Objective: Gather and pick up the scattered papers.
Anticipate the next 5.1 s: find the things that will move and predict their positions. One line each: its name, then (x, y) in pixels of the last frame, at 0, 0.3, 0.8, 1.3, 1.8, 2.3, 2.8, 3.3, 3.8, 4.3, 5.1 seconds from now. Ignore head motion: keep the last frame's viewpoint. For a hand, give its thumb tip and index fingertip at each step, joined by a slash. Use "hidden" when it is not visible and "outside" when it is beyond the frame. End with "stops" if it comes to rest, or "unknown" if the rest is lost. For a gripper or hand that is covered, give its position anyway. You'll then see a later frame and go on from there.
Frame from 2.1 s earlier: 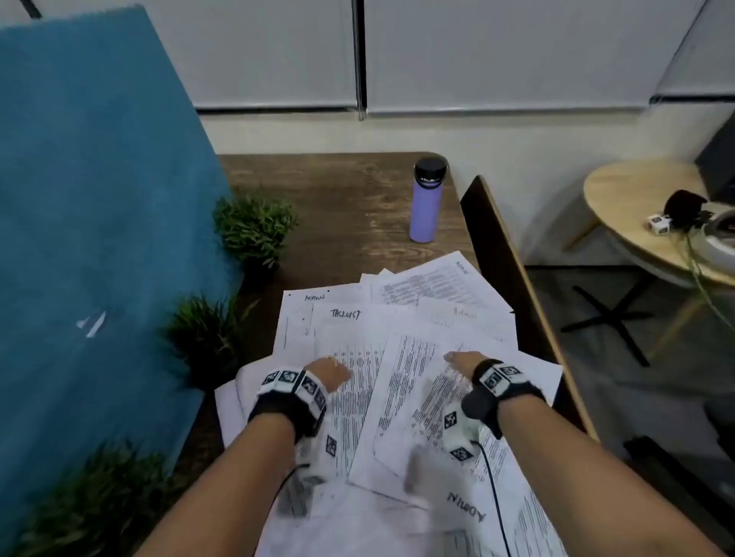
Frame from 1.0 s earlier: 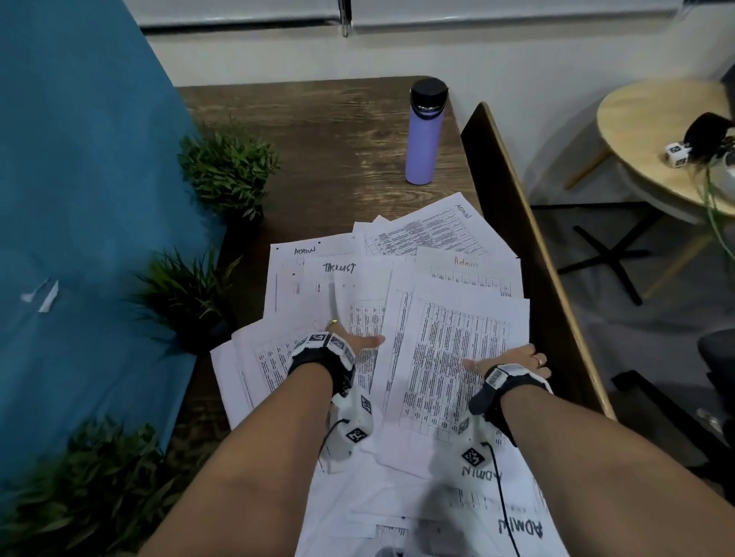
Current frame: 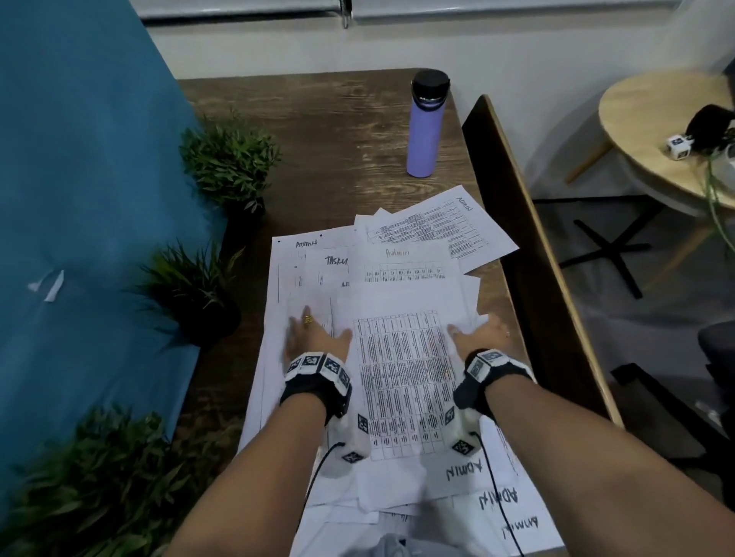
stack of printed white papers: (402, 373) (401, 374) (397, 378) (388, 378) (373, 374) (369, 371) (361, 373) (359, 367) (372, 235) (357, 249) (384, 220)
left hand: (349, 329)/(303, 308) (328, 351)/(279, 357) (341, 334)/(303, 340) (328, 339)/(286, 348) (319, 338)/(293, 343) (333, 348)/(301, 351) (322, 355)/(286, 358) (315, 349)/(291, 347) (302, 283)/(301, 256) (304, 255)/(257, 211) (336, 248)/(306, 222)
right hand: (449, 328)/(489, 320) (430, 334)/(464, 337) (445, 339)/(469, 340) (433, 337)/(450, 351) (403, 341)/(444, 334) (409, 341)/(456, 332) (410, 350)/(444, 339) (406, 355)/(434, 348) (415, 268)/(433, 267) (408, 271)/(410, 243) (426, 256)/(436, 228)

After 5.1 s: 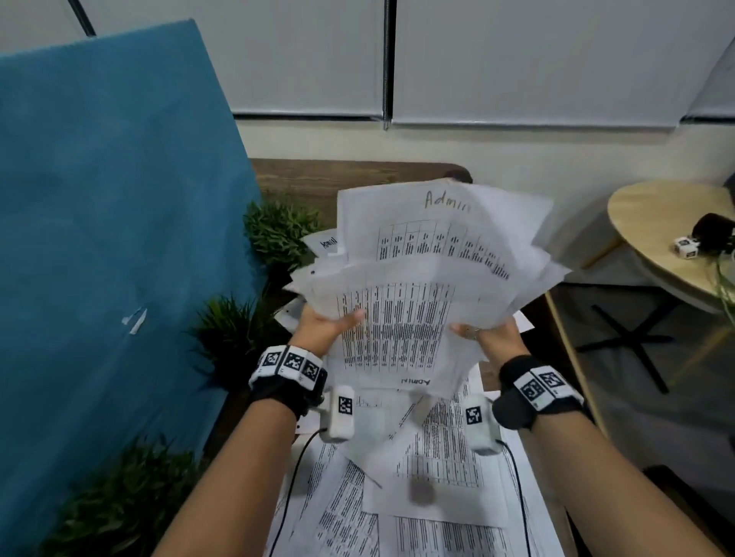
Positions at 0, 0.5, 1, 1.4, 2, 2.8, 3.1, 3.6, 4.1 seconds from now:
stack of printed white papers: (413, 293) (412, 287) (414, 305) (406, 321) (409, 298) (412, 312) (400, 306) (400, 329) (389, 320)
left hand: (372, 313)/(346, 288) (372, 313)/(350, 290) (374, 289)/(336, 256) (358, 292)/(330, 275) (351, 302)/(336, 290) (355, 286)/(329, 268) (328, 300)/(313, 295) (337, 334)/(332, 338) (328, 339)/(323, 327)
right hand: (448, 327)/(459, 303) (448, 307)/(457, 296) (445, 309)/(457, 277) (446, 304)/(454, 289) (445, 309)/(456, 292) (445, 300)/(463, 278) (438, 308)/(459, 289) (439, 337)/(451, 324) (434, 352)/(440, 332)

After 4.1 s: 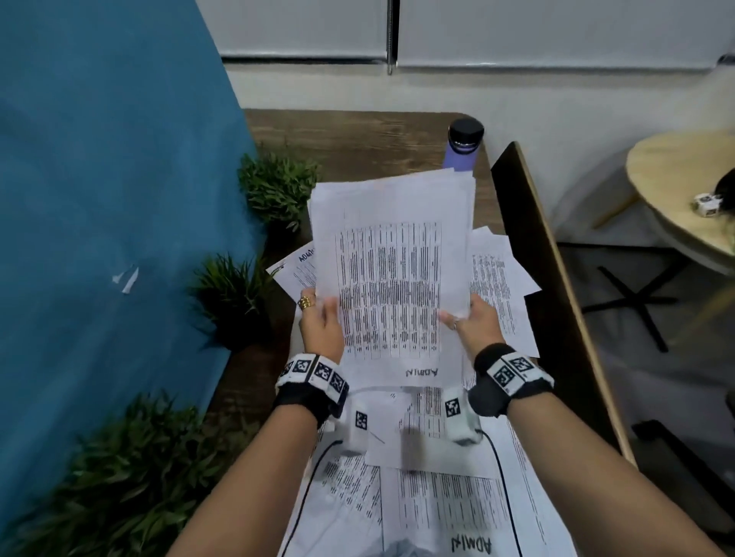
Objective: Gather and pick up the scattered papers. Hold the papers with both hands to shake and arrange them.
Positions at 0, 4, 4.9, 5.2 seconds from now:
stack of printed white papers: (392, 279) (385, 311) (376, 338) (373, 343)
left hand: (328, 299)/(322, 287) (345, 328)/(347, 321) (345, 353)/(331, 339) (339, 354)/(327, 339)

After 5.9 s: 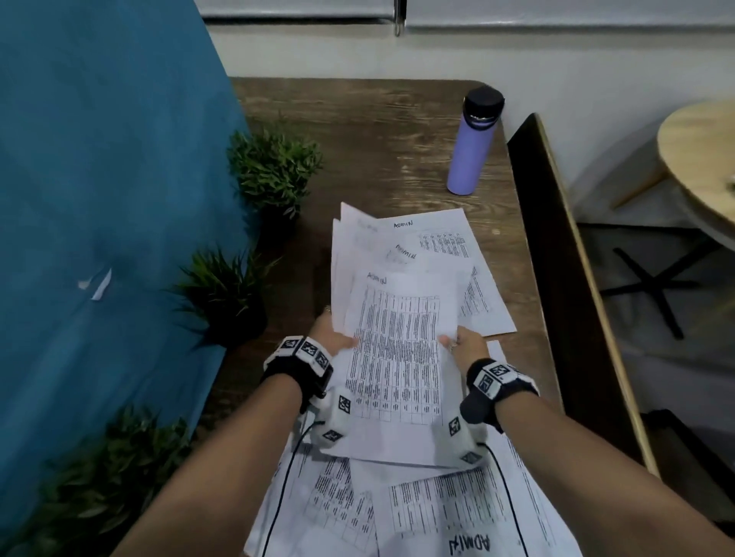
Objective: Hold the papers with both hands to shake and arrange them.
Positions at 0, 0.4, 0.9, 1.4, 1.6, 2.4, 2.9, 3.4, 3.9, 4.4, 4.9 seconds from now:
stack of printed white papers: (396, 345) (405, 239) (412, 238) (420, 247) (418, 252) (440, 224) (426, 292) (424, 259) (426, 255) (434, 204) (435, 245)
left hand: (360, 343)/(343, 318) (354, 278)/(347, 253) (358, 263)/(343, 240) (370, 227)/(330, 189) (368, 188)/(337, 176) (379, 232)/(343, 203) (371, 290)/(370, 279) (379, 272)/(368, 249) (381, 255)/(355, 230) (373, 225)/(338, 208) (382, 278)/(359, 254)
right hand: (440, 337)/(441, 340) (427, 289)/(451, 288) (441, 275)/(454, 272) (470, 268)/(472, 233) (470, 266)/(471, 231) (495, 214)/(525, 189) (463, 280)/(476, 260) (468, 268)/(485, 234) (472, 257)/(475, 230) (479, 209)/(481, 201) (452, 280)/(467, 256)

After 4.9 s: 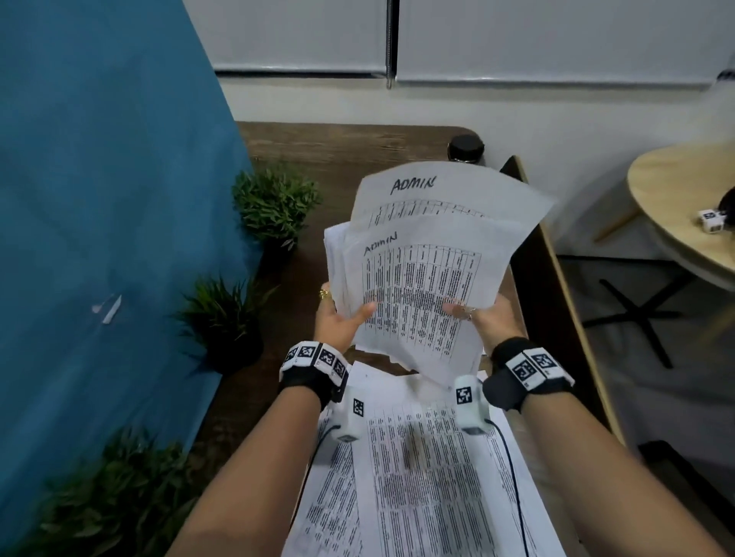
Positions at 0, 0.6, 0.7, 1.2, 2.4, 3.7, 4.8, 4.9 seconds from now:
stack of printed white papers: (423, 273) (416, 262) (416, 247) (407, 273) (401, 290) (402, 281) (400, 276) (398, 275)
left hand: (374, 304)/(353, 282) (366, 307)/(358, 293) (365, 301)/(354, 285) (363, 295)/(336, 277) (345, 290)/(298, 260) (337, 266)/(329, 255) (347, 263)/(341, 250) (352, 263)/(346, 253)
right hand: (438, 306)/(452, 284) (434, 287)/(450, 268) (433, 279)/(451, 266) (429, 305)/(445, 282) (446, 303)/(443, 291) (456, 236)/(480, 225) (333, 245)/(352, 203) (335, 254)/(343, 209)

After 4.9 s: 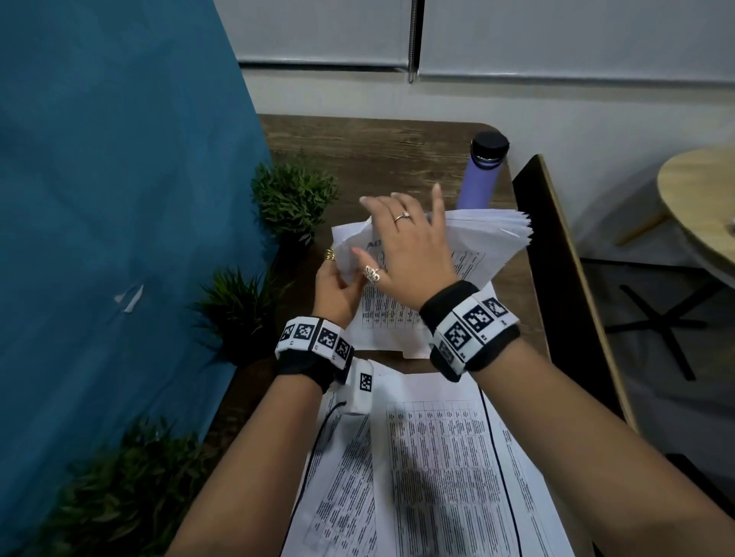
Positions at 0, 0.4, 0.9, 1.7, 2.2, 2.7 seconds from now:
stack of printed white papers: (419, 276) (410, 272) (418, 263) (419, 267) (457, 269) (513, 316)
left hand: (372, 261)/(366, 250) (357, 251)/(355, 241) (357, 259)/(335, 244) (355, 309)/(339, 299) (387, 424)/(358, 413) (378, 441)/(370, 443)
right hand: (356, 251)/(365, 206) (428, 256)/(518, 175) (461, 268)/(474, 245) (447, 291)/(459, 279) (483, 305)/(486, 300) (525, 357)/(526, 365)

